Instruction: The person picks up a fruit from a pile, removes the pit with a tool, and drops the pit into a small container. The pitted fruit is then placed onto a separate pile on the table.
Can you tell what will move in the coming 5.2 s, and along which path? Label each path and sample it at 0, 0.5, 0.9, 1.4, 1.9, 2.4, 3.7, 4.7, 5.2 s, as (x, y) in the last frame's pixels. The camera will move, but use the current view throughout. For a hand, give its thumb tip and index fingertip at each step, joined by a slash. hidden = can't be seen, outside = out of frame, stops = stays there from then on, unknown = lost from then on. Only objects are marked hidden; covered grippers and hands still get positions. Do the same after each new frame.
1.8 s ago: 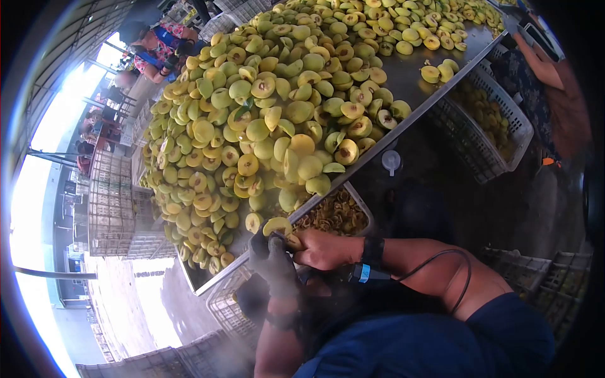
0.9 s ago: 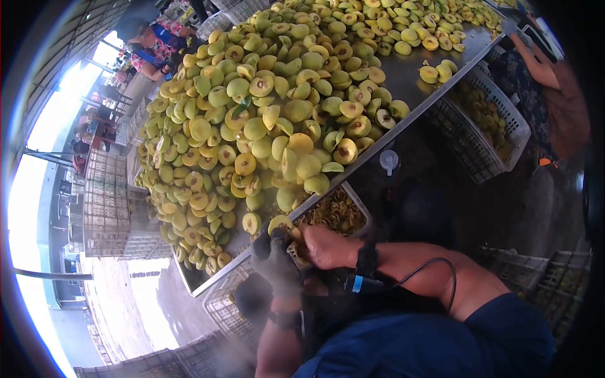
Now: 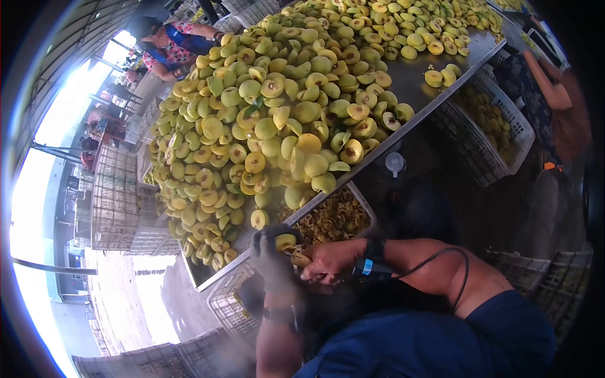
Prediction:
small pitting tool: (300, 259) (306, 241) (303, 233) (303, 227) (300, 228) (298, 236) (306, 241) (304, 231) (304, 249)
yellow-green peach half: (259, 219) (259, 219) (270, 219) (286, 218) (287, 221) (283, 225) hidden hidden hidden
yellow-green peach half: (264, 198) (264, 198) (264, 198) (264, 198) (264, 198) (264, 198) hidden (288, 221) (283, 231)
left hand: (267, 231)/(275, 229) (233, 234)/(220, 224) (261, 201)/(252, 195) (290, 231)/(278, 217) (285, 234)/(280, 227) (286, 235)/(280, 230) (274, 198)/(263, 193) (284, 227)/(280, 215) (280, 223)/(283, 216)
right hand: (305, 278)/(309, 282) (305, 255)/(305, 256) (306, 246)/(304, 242) (300, 241)/(298, 234) (309, 238)/(306, 231) (301, 253)/(289, 245) (311, 252)/(311, 246) (302, 250)/(297, 248) (308, 267)/(320, 270)

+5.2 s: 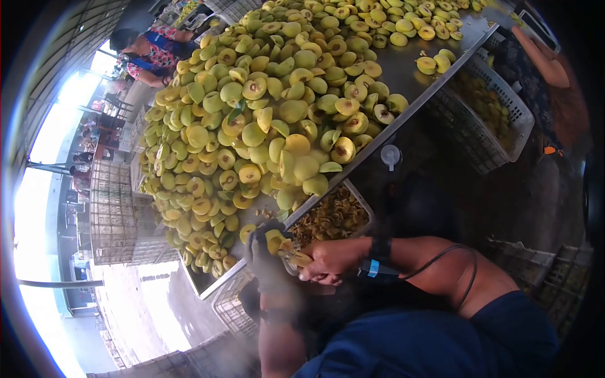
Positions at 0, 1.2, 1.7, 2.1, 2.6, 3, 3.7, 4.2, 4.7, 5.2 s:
small pitting tool: (299, 258) (290, 236) (294, 232) (294, 232) (292, 239) (291, 243) (294, 267) (305, 259) (298, 247) (292, 221)
yellow-green peach half: (248, 233) (262, 227) (274, 229) (277, 229) (275, 234) (279, 241) (287, 256) (218, 290) hidden hidden
yellow-green peach half: (242, 199) (242, 199) (242, 199) (242, 199) (242, 199) (242, 199) (242, 199) (242, 199) (252, 202) (262, 205)
left hand: (271, 233)/(274, 225) (264, 238)/(253, 222) (278, 242)/(264, 230) (280, 236)/(263, 230) (277, 239)/(260, 231) (256, 239)/(267, 229) (271, 246)/(282, 240) (197, 284)/(205, 279) (239, 186)/(230, 170) (260, 210)/(253, 197)
right hand: (304, 276)/(316, 279) (289, 248)/(293, 241) (299, 244)/(307, 234) (296, 245)/(297, 240) (294, 253)/(286, 243) (299, 257)/(293, 248) (310, 294)/(311, 292) (304, 276)/(315, 279) (296, 260)/(295, 256) (296, 235)/(298, 224)

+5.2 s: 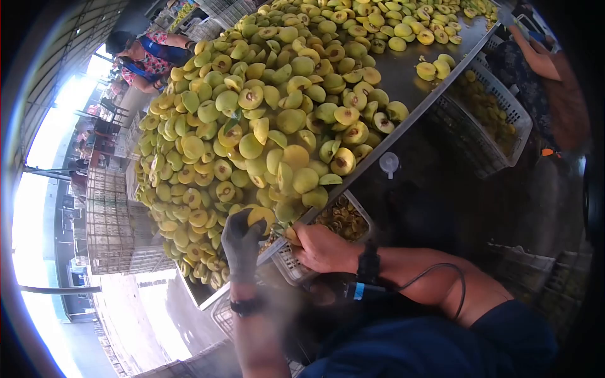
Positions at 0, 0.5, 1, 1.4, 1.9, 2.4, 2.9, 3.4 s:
small pitting tool: (292, 235) (294, 248) (294, 249) (292, 258) (293, 261) (296, 275) (311, 273) (299, 257)
yellow-green peach half: (261, 218) (275, 241) (277, 242) (279, 250) (281, 250) (284, 258) (218, 309) hidden
yellow peach half with pit: (247, 186) (247, 186) (247, 186) (247, 186) (247, 186) (247, 186) (247, 186) (255, 211)
left hand: (259, 225)/(251, 211) (274, 250)/(265, 237) (276, 251)/(267, 236) (269, 249)/(269, 239) (259, 244)/(271, 235) (266, 248)/(279, 242) (203, 300)/(207, 299) (253, 211)/(244, 201)
right hand: (296, 249)/(298, 238) (294, 266)/(293, 258) (293, 267)/(287, 261) (295, 275)/(291, 272) (298, 279)/(294, 279) (300, 297)/(314, 297) (311, 291)/(322, 294) (300, 268)/(301, 262)

